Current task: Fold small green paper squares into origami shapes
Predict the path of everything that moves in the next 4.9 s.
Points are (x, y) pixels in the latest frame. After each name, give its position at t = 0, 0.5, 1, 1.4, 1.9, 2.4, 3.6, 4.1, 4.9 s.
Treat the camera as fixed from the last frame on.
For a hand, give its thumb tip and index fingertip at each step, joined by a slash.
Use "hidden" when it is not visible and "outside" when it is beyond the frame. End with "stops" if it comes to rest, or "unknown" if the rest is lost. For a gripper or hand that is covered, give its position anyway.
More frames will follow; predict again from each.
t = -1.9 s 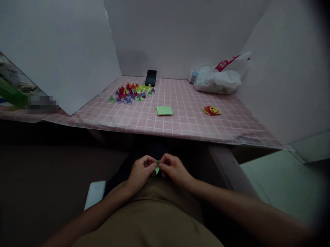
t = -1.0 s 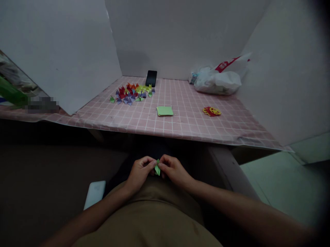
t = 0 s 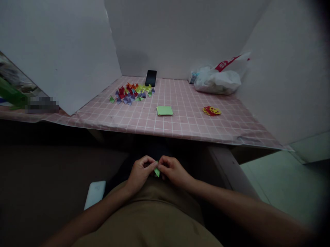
folded green origami paper: (157, 171) (154, 169) (152, 166) (154, 166) (157, 160) stops
left hand: (158, 162)/(157, 167) (155, 160)/(154, 164) (152, 157)/(151, 161) (154, 158)/(152, 157) (158, 163)/(156, 161) (156, 163)/(157, 164) (156, 165)/(154, 155) (153, 166)/(155, 160) (153, 165)/(160, 161)
right hand: (157, 166)/(160, 170) (156, 165)/(159, 168) (154, 171)/(154, 167) (157, 168)/(157, 170) (159, 162)/(161, 163) (159, 165)/(160, 166) (157, 163)/(159, 160) (160, 162)/(161, 165) (161, 163)/(164, 165)

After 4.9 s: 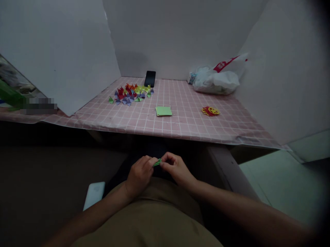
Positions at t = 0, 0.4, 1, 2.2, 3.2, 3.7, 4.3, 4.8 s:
left hand: (152, 165)/(159, 161) (153, 165)/(160, 163) (153, 165)/(158, 163) (157, 168)/(154, 163) (156, 164)/(154, 164) (155, 164)/(155, 160) (157, 164)/(156, 164) (154, 162)/(153, 165)
right hand: (160, 164)/(163, 165) (162, 165)/(165, 166) (163, 162)/(164, 165) (158, 164)/(160, 158) (162, 158)/(162, 164) (154, 168)/(153, 161) (155, 168)/(157, 166) (155, 165)/(157, 166)

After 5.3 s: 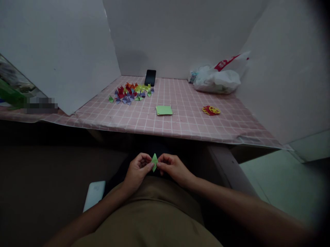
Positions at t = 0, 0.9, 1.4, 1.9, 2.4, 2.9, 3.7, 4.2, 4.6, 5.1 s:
left hand: (155, 163)/(151, 161) (152, 161)/(152, 163) (155, 164)/(151, 160) (158, 166)/(156, 170) (159, 166)/(155, 174) (157, 163)/(156, 170) (155, 165)/(155, 170) (153, 164)/(152, 163) (151, 163)/(151, 166) (151, 163)/(150, 167)

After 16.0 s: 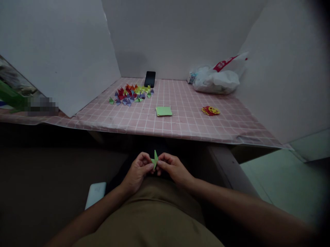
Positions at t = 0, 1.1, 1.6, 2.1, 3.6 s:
folded green origami paper: (155, 160) (156, 162) (156, 164) (155, 169) (155, 164)
left hand: (155, 165)/(150, 162) (155, 165)/(154, 168) stops

